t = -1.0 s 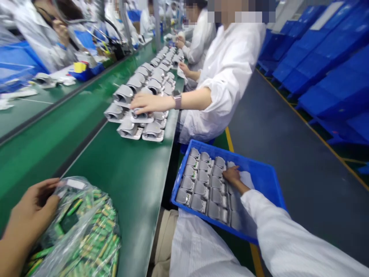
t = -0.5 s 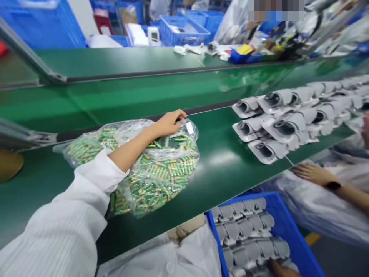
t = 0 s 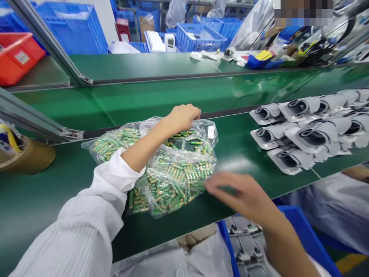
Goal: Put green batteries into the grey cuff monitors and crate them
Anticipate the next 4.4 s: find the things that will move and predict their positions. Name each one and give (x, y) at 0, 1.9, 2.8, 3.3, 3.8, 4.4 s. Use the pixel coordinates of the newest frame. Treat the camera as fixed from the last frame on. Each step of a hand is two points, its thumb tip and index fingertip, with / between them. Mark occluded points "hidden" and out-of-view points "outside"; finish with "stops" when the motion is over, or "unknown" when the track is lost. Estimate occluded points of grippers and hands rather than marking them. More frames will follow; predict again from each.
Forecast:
grey cuff monitor: hidden (207, 84) (188, 110) (186, 110) (184, 111) (182, 108)
handful of green batteries: hidden hidden (201, 119) (201, 121) (186, 122) (199, 114)
left hand: (191, 123)/(196, 120) (203, 88)/(200, 75) (184, 117)/(184, 105) (183, 117)/(184, 105) (181, 116)/(182, 106) (185, 120)/(176, 104)
right hand: (207, 188)/(202, 191) (184, 103)/(181, 108) (194, 115)/(194, 117) (193, 116)/(192, 120) (188, 125)/(184, 126) (200, 115)/(195, 109)

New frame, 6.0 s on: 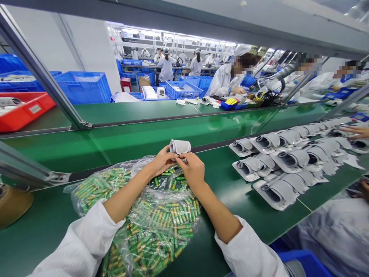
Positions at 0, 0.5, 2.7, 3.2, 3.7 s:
grey cuff monitor: (180, 148) (179, 147) outside outside hidden
right hand: (178, 157)/(179, 158) (180, 155)/(178, 157) outside outside outside

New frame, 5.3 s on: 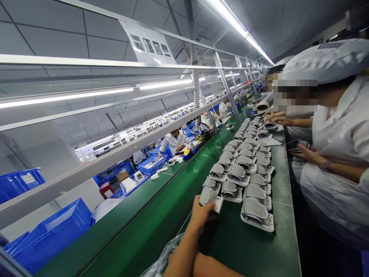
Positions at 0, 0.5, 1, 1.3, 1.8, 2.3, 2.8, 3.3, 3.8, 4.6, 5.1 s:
grey cuff monitor: (210, 199) (169, 227) (175, 221) (177, 224) (177, 224) (177, 223) (178, 225) (178, 226) (178, 226) (175, 225) (175, 223)
handful of green batteries: hidden hidden (181, 228) (182, 232) (184, 229) (186, 228) (185, 230) (183, 231) (179, 238) hidden hidden
green battery: hidden hidden hidden hidden hidden hidden hidden hidden hidden outside (176, 237)
left hand: (209, 202)/(201, 199) (175, 229)/(164, 219) (177, 233)/(169, 220) (177, 234)/(170, 222) (177, 236)/(170, 220) (177, 235)/(169, 219) (178, 238)/(172, 221) (179, 240)/(173, 222) (178, 242)/(172, 222) (179, 237)/(170, 225) (178, 237)/(170, 227)

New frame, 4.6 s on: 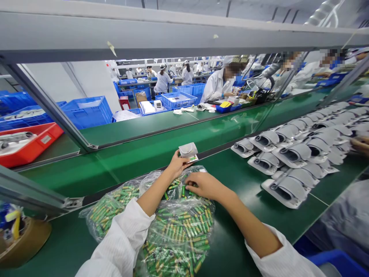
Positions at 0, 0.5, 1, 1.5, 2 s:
grey cuff monitor: (188, 152) (189, 151) (193, 152) (195, 154) (196, 154)
green battery: (186, 185) (193, 160) hidden hidden hidden
right hand: (187, 184)/(184, 184) (192, 166)/(191, 165) (197, 161)/(200, 156) (194, 161)/(195, 163) (196, 161)/(201, 162)

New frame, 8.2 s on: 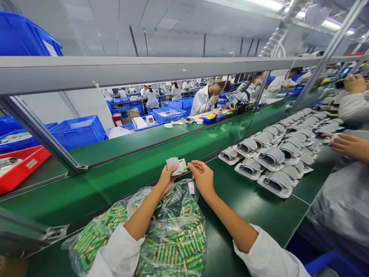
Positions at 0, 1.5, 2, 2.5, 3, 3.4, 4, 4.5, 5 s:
grey cuff monitor: (176, 166) (171, 164) (179, 170) (180, 172) (181, 172) (178, 169) (174, 165) (178, 168) (178, 168)
green battery: hidden hidden hidden hidden hidden hidden (200, 182) (191, 167) (185, 169)
left hand: (177, 165)/(176, 162) (173, 163)/(166, 158) (184, 171)/(179, 165) (184, 173)/(178, 163) (184, 173)/(180, 162) (181, 168)/(177, 162) (174, 162)/(172, 161) (178, 165)/(178, 163) (179, 167)/(179, 164)
right hand: (189, 163)/(191, 163) (185, 188)/(180, 183) (188, 169)/(188, 169) (189, 172)/(188, 173) (189, 174)/(189, 176) (187, 177)/(184, 171) (204, 184)/(202, 184) (191, 169)/(190, 166) (184, 175)/(181, 174)

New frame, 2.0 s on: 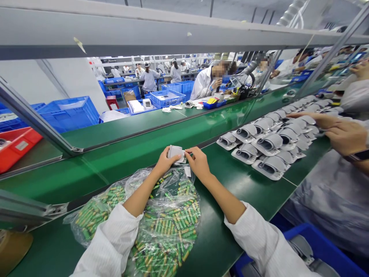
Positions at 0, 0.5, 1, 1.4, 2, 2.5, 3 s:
green battery: hidden hidden hidden hidden (196, 166) (189, 151) (183, 153)
left hand: (181, 155)/(177, 150) (181, 157)/(176, 148) (181, 157)/(177, 147) (178, 152)/(175, 147) (172, 146)/(169, 145) (176, 149)/(175, 147) (177, 151)/(176, 148)
right hand: (186, 153)/(185, 153) (186, 157)/(185, 157) (186, 158)/(186, 160) (184, 161)/(181, 155) (200, 168)/(198, 167) (189, 153)/(188, 150) (181, 159)/(178, 158)

